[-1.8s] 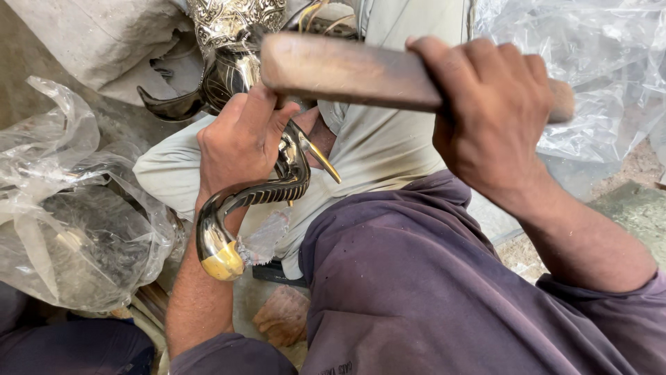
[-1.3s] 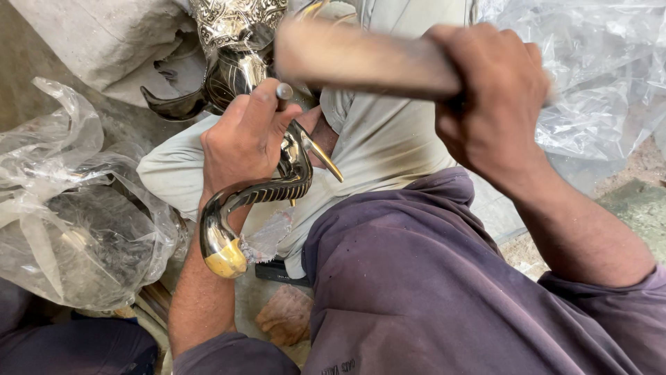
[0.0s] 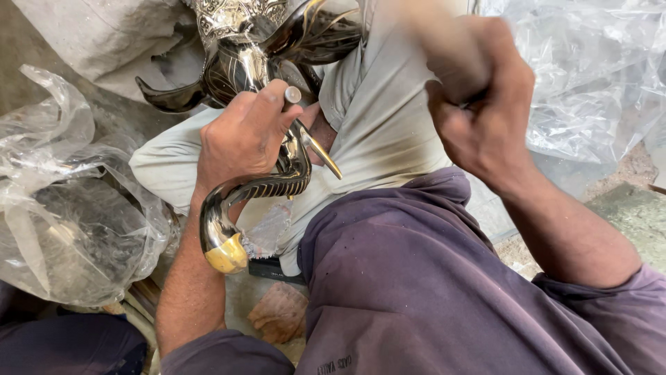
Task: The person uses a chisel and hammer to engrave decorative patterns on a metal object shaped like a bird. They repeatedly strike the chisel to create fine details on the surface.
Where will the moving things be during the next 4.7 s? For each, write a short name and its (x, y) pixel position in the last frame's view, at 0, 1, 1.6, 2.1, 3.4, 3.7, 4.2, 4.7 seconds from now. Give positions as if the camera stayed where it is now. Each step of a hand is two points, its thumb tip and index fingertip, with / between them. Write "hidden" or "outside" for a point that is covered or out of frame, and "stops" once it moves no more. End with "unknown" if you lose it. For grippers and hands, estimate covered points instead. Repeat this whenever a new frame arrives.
flat wooden mallet stick: (455, 54) (476, 42) (410, 84) (416, 73) (422, 52) (410, 64) (401, 38) (402, 39)
small metal chisel: (291, 99) (293, 100) hidden hidden (260, 123) (176, 174) (208, 252) (211, 248)
engraved brass elephant figure: (242, 65) (242, 65) (242, 65) (242, 65) (242, 65) (244, 84) (215, 84) (205, 93)
left hand: (300, 107)/(284, 82) (299, 113)/(284, 88) (299, 118)/(282, 90) (296, 121)/(280, 94) (277, 122)/(253, 113) (188, 171)/(172, 167) (201, 254)/(202, 233) (202, 251)/(208, 229)
right hand: (438, 67)/(452, 29) (443, 86)/(435, 53) (444, 64)/(425, 47) (442, 59)/(431, 43) (433, 68)/(438, 34) (396, 114)/(414, 65) (386, 101)/(401, 65) (390, 105)/(402, 66)

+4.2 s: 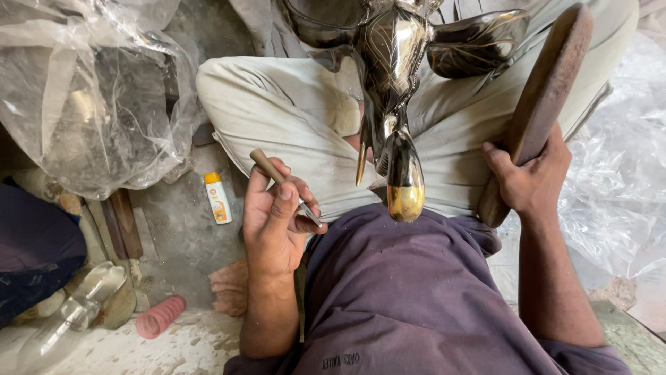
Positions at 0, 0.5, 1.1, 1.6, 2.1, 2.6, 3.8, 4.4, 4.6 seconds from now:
flat wooden mallet stick: (539, 109) (540, 111) (542, 120) (538, 135) (594, 140) (594, 140) (560, 145) (593, 107) (594, 103)
small metal chisel: (285, 187) (290, 185) (296, 180) (404, 100) (430, 105) (435, 105) hidden (426, 101) (426, 100)
engraved brass elephant figure: (393, 47) (395, 50) (403, 55) (408, 55) (395, 52) stops
left hand: (285, 185)/(283, 166) (288, 183)/(292, 165) (296, 174)/(295, 157) (420, 111)/(407, 85) (434, 115)/(434, 90) (436, 117)/(439, 87) (430, 118)/(433, 91) (429, 118)/(434, 82) (428, 120)/(432, 81)
right hand: (491, 148)/(519, 129) (493, 153)/(520, 130) (495, 156)/(520, 135) (495, 171)/(538, 135) (572, 170)/(628, 126) (580, 162)/(637, 122) (587, 174)/(599, 113) (597, 145)/(605, 96) (595, 150)/(596, 100)

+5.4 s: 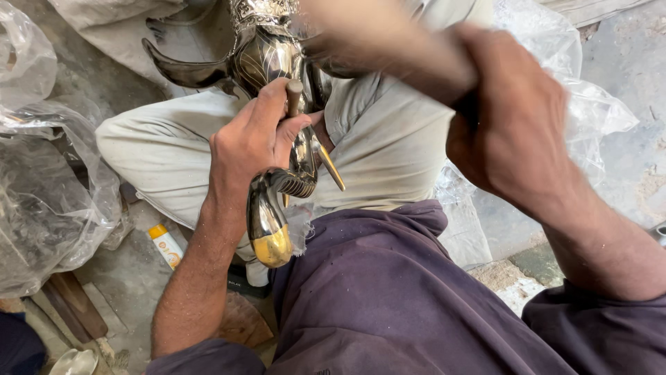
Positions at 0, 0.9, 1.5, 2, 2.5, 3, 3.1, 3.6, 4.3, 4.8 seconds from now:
flat wooden mallet stick: (421, 57) (484, 59) (462, 69) (452, 80) (462, 71) (458, 89) (464, 110) (447, 122) (427, 129) (398, 105)
small metal chisel: (293, 102) (303, 88) (327, 85) (324, 96) (330, 100) (329, 98) hidden hidden hidden hidden
engraved brass elephant figure: (267, 58) (285, 52) (319, 42) stops
left hand: (315, 116)/(292, 85) (321, 100)/(302, 79) (334, 101)/(327, 69) (330, 108)/(325, 77) (331, 111)/(330, 80) (327, 111)/(333, 78) (327, 111)/(335, 79) (322, 114)/(327, 92) (327, 116)/(329, 100) (320, 116)/(319, 101)
right hand: (474, 88)/(450, 55) (509, 95)/(507, 38) (490, 103)/(493, 67) (486, 104)/(487, 69) (487, 119)/(485, 67) (481, 115)/(486, 78) (484, 116)/(486, 78) (455, 134)/(472, 93) (441, 152)/(451, 95) (426, 118)/(413, 65)

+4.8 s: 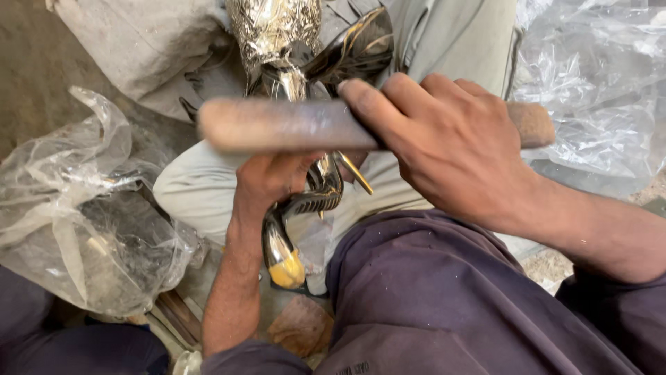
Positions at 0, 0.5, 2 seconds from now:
flat wooden mallet stick: (359, 125) (478, 68) outside
small metal chisel: hidden (207, 119) (290, 23)
engraved brass elephant figure: (281, 81) (277, 90) (302, 108)
left hand: (310, 142)/(303, 131) (240, 118)/(217, 104) (301, 41)/(280, 5)
right hand: (393, 128)/(359, 87) (473, 117)/(501, 57) outside

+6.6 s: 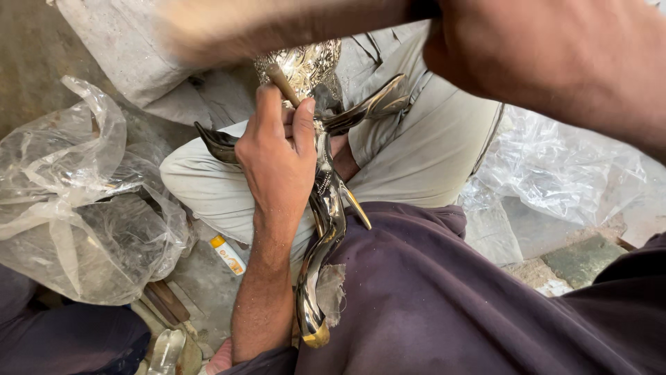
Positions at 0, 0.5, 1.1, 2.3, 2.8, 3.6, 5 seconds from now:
flat wooden mallet stick: (349, 17) (375, 25) (379, 43) (446, 44) (409, 60) (433, 89) (436, 111)
small metal chisel: (288, 92) (292, 100) (299, 108) (295, 109) (306, 119) hidden hidden
left hand: (311, 101)/(289, 97) (314, 107)/(291, 106) (315, 110)/(296, 108) (315, 113)/(298, 111) (320, 126)/(303, 123) (319, 130)/(306, 118) (320, 150)/(307, 131)
right hand: (443, 16)/(453, 11) (475, 28)/(466, 14) (473, 47)/(454, 20) (477, 58)/(477, 59) (499, 80)/(481, 46) (499, 91)/(466, 58) (485, 93)/(466, 74)

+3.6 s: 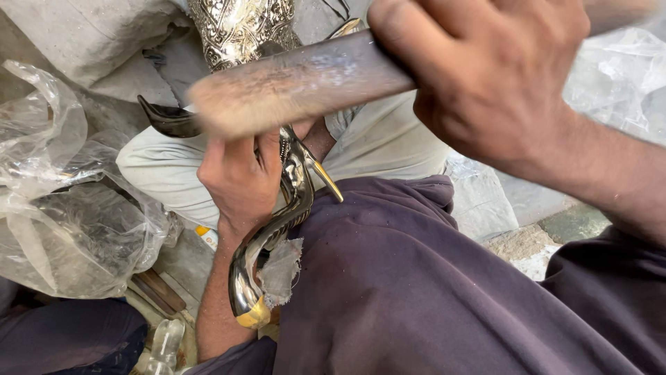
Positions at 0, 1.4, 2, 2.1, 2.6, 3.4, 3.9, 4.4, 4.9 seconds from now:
flat wooden mallet stick: (375, 65) (376, 90) (372, 93) (364, 111) (453, 22) outside outside outside outside
small metal chisel: hidden hidden hidden hidden (157, 199) (180, 88) (188, 94) (192, 99) (195, 98)
engraved brass elephant figure: (291, 144) (291, 144) (291, 144) (291, 144) (266, 121) (220, 138) (221, 145) stops
left hand: (271, 118)/(253, 106) (278, 139)/(260, 119) (283, 149)/(266, 129) (286, 148)/(271, 131) (169, 192)/(156, 186) (197, 110)/(180, 80) (202, 115)/(185, 86) (203, 118)/(190, 98) (207, 122)/(193, 89)
right hand: (452, 61)/(403, 25) (432, 65)/(400, 44) (439, 76)/(410, 49) (438, 76)/(417, 52) (416, 82)/(434, 58) (370, 62)/outside outside outside outside

